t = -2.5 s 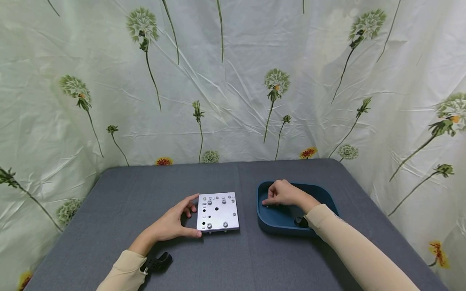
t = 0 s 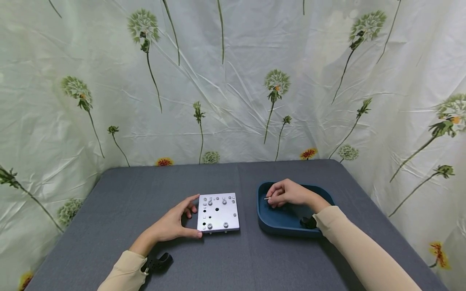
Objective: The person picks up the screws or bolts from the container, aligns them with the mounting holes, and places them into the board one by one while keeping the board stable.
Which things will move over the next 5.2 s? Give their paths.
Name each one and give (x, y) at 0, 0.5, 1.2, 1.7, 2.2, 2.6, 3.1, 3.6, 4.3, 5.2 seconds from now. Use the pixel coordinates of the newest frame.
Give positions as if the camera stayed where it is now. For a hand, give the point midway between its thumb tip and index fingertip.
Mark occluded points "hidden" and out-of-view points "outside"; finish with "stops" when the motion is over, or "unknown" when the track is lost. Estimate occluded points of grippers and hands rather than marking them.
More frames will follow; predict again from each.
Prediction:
small silver screw: (267, 198) (266, 194) (258, 190) (246, 191) (238, 193) (231, 195) (225, 200) (221, 202) (217, 207) hidden
right hand: (267, 202) (266, 198) (258, 192) (246, 192) (237, 195) (232, 197) (225, 202) (221, 204) (217, 209) (215, 210)

